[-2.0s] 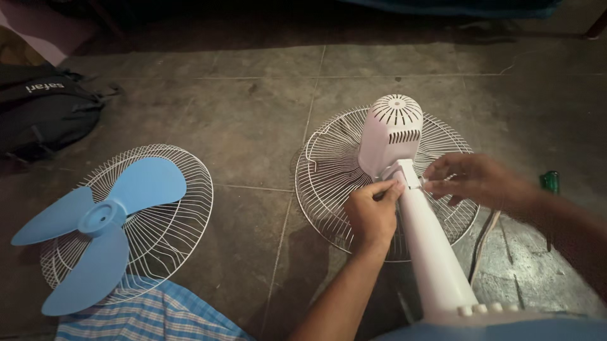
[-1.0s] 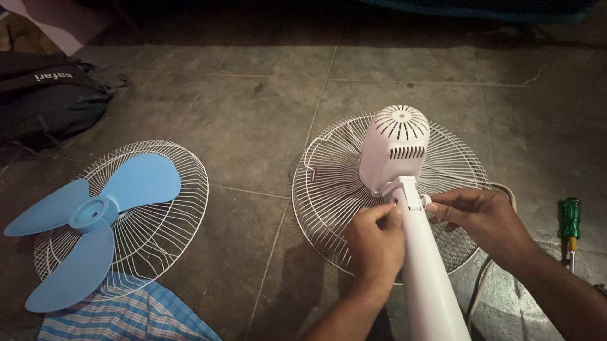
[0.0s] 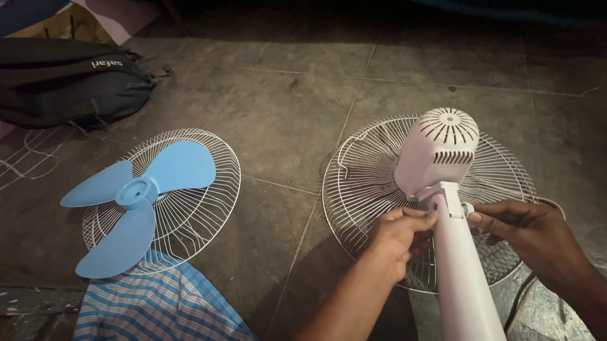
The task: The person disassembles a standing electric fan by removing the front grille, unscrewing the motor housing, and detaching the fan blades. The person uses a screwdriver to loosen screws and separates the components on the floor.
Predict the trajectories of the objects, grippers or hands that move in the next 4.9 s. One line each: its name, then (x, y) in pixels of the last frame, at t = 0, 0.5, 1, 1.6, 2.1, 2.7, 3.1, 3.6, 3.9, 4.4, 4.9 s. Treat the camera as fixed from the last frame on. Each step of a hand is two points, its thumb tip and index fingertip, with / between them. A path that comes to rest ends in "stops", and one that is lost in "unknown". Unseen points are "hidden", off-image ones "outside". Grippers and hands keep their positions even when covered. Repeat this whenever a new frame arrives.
green-handled screwdriver: hidden hidden hidden hidden hidden hidden hidden (540, 224) (531, 226) (527, 218) (527, 216)
left hand: (433, 216)/(425, 217) (439, 216)/(433, 206) (438, 215)/(434, 210) (454, 234)/(444, 224) (488, 252)/(439, 210) (480, 246)/(433, 210) (483, 245)/(438, 218) (477, 244)/(434, 217) stops
right hand: (481, 221)/(474, 212) (482, 221)/(476, 215) (486, 222)/(482, 216) (489, 224)/(483, 216) (494, 227)/(486, 220) (537, 234)/(529, 222) (537, 234)/(526, 220) (539, 234)/(525, 217) (533, 233)/(523, 217) (519, 229)/(526, 217) (518, 219)/(524, 211)

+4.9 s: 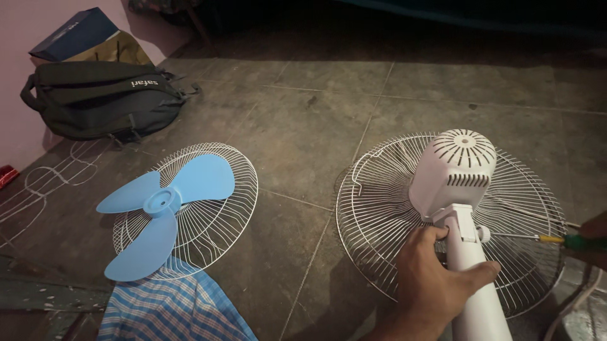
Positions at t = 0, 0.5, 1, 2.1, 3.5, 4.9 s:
white table fan body with blue base and rear grille: (457, 213) (456, 216) (450, 214) (379, 224) stops
green-handled screwdriver: (554, 240) (541, 238) (535, 239) (440, 286) (439, 278) (437, 280)
left hand: (495, 269)/(445, 235) (496, 274)/(440, 238) (477, 277)/(431, 237) (364, 274)/(351, 243) (368, 274)/(352, 246) (370, 272)/(353, 244)
right hand: (546, 242)/(553, 235) (551, 249)/(554, 235) (551, 257)/(555, 230) (444, 314)/(458, 305) (450, 304)/(451, 289) (434, 285)/(441, 282)

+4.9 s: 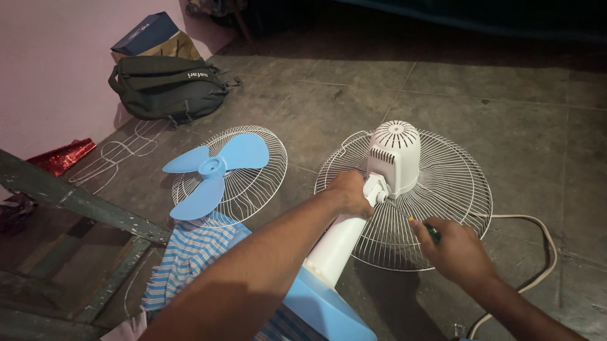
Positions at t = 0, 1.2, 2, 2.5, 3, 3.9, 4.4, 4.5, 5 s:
green-handled screwdriver: (417, 224) (410, 221) (410, 219) (420, 224) (554, 221) (562, 245) stops
left hand: (366, 217)/(356, 199) (369, 218)/(358, 201) (373, 205)/(371, 195) (374, 207)/(370, 197) (376, 195)/(359, 185) (359, 187)/(359, 188) stops
right hand: (413, 224)/(423, 228) (407, 228)/(423, 232) (414, 224)/(431, 239) (413, 223)/(431, 244) (535, 235)/(557, 243) (538, 234)/(569, 254) (537, 253)/(554, 247) (534, 247)/(564, 250) (538, 252)/(567, 251)

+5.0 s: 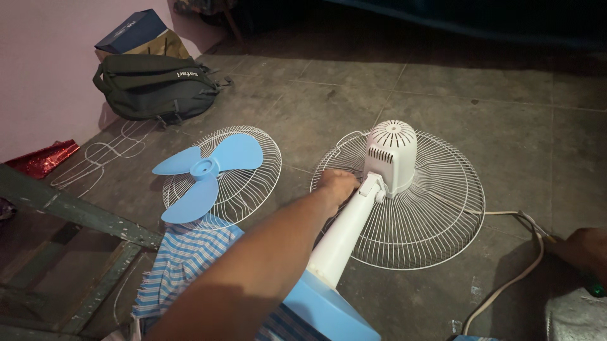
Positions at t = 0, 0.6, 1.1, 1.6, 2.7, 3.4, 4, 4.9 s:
white table fan body with blue base and rear grille: (376, 182) (377, 183) (377, 183) (377, 180) (390, 162) (392, 161) (394, 159) (386, 196)
green-handled screwdriver: (552, 240) (552, 242) (552, 241) (550, 239) (570, 254) stops
left hand: (359, 185)/(357, 183) (362, 185)/(360, 188) (360, 184)/(360, 187) (362, 180)/(363, 184) (364, 171)/(364, 176) (366, 163)/(367, 171) (365, 154)/(368, 165) (354, 183)/(366, 195)
right hand: (528, 248)/(555, 246) (529, 239)/(566, 255) (528, 238)/(561, 254) (529, 237)/(564, 251) (368, 185)/(374, 182) (364, 187)/(377, 181) (363, 190)/(375, 180) (372, 183)/(381, 181)

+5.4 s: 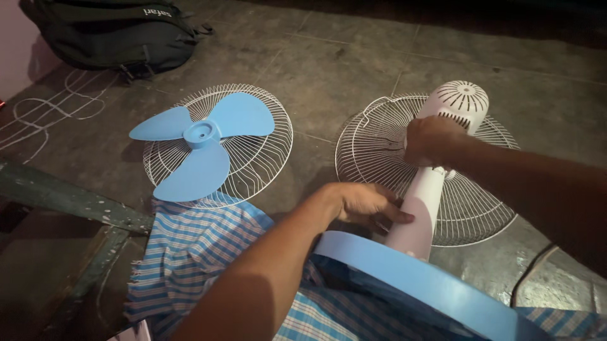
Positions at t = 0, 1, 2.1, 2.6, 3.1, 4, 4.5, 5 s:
white table fan body with blue base and rear grille: (432, 175) (428, 183) (424, 159) (423, 155) (396, 150) (367, 164) (371, 163) (393, 164)
small white oscillation knob: hidden hidden hidden hidden hidden (484, 202) (479, 176) (481, 171)
left hand: (412, 220)/(411, 220) (414, 217)/(410, 221) (424, 199)/(402, 176) (400, 200)/(390, 175) (355, 166)/(372, 147) (342, 188)/(353, 147) (459, 184)/(390, 140) (478, 190)/(410, 148)

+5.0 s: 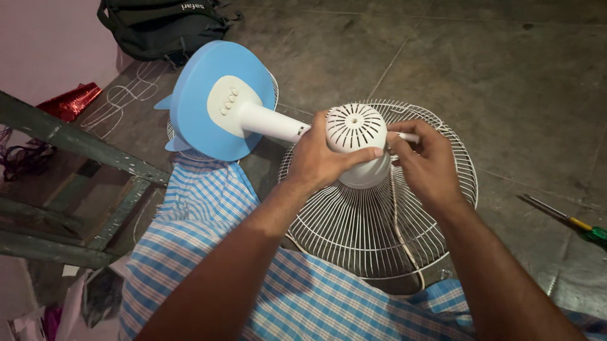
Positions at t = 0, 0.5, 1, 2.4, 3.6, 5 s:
white table fan body with blue base and rear grille: (302, 133) (305, 135) (306, 131) (317, 139) (311, 134) (298, 130)
left hand: (377, 156)/(334, 116) (379, 157)/(334, 116) (372, 169)/(331, 116) (393, 134)/(398, 127) (385, 164)/(393, 116) (375, 168)/(344, 96)
right hand: (391, 139)/(390, 133) (395, 136)/(394, 133) (397, 138)/(402, 137) (405, 136)/(403, 126) (402, 135)/(405, 131) (405, 139)/(411, 127)

